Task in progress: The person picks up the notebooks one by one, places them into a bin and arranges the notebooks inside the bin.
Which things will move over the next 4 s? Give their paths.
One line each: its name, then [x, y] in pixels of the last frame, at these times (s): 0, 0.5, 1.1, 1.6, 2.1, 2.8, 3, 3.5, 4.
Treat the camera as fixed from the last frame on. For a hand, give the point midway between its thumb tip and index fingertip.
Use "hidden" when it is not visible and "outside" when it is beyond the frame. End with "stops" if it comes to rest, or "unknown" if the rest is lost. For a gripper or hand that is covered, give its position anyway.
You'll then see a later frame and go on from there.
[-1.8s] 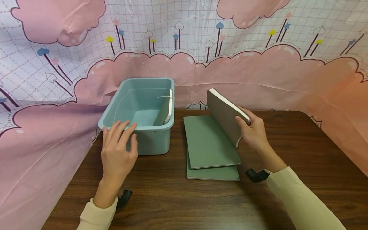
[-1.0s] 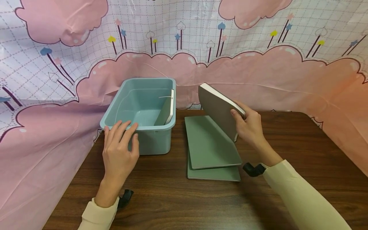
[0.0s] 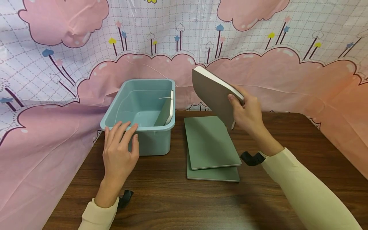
gray-brown notebook: [216, 96] [212, 87] [213, 80] [211, 79] [207, 79] [196, 81] [192, 81] [180, 82] [174, 83]
right hand: [230, 91] [226, 81] [226, 73] [226, 71] [221, 72] [210, 75] [205, 75] [192, 77] [185, 81]

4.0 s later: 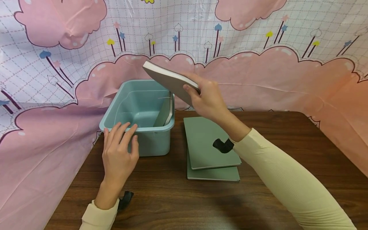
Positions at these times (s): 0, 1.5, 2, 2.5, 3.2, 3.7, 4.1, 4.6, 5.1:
gray-brown notebook: [173, 83] [171, 95] [171, 98] [171, 99] [172, 99] [164, 112] stops
right hand: [184, 81] [178, 106] [180, 109] [182, 110] [182, 111] [177, 107] [183, 105] [189, 103] unknown

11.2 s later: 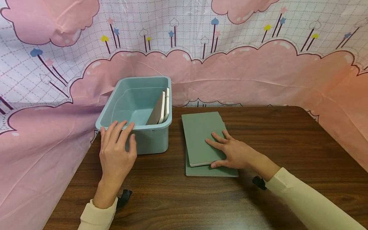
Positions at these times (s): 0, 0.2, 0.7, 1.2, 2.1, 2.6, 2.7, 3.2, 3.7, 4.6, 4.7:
large green notebook: [208, 139] [208, 139] [207, 137] [203, 135] [202, 134] [202, 134] [202, 134] [204, 130] [207, 128] [224, 113] [225, 113]
right hand: [211, 151] [211, 152] [212, 151] [204, 149] [203, 148] [204, 149] [204, 149] [204, 144] [208, 139] [240, 118] [240, 118]

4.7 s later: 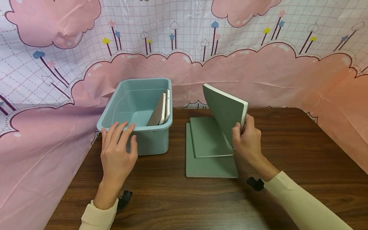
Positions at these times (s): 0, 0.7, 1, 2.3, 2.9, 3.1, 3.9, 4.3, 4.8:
large green notebook: [225, 114] [229, 112] [231, 112] [224, 108] [220, 104] [219, 101] [222, 88] [220, 79] [222, 75]
right hand: [240, 120] [247, 117] [246, 118] [246, 110] [243, 104] [241, 99] [247, 81] [247, 72] [249, 67]

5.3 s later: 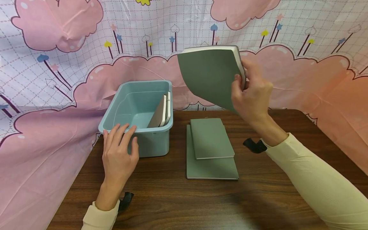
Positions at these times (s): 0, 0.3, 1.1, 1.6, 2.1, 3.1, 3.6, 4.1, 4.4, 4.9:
large green notebook: [212, 75] [206, 76] [182, 81] [175, 85] [172, 92] [174, 97] [165, 103] [155, 110] stops
right hand: [240, 69] [233, 70] [204, 80] [196, 85] [192, 94] [193, 101] [190, 98] stops

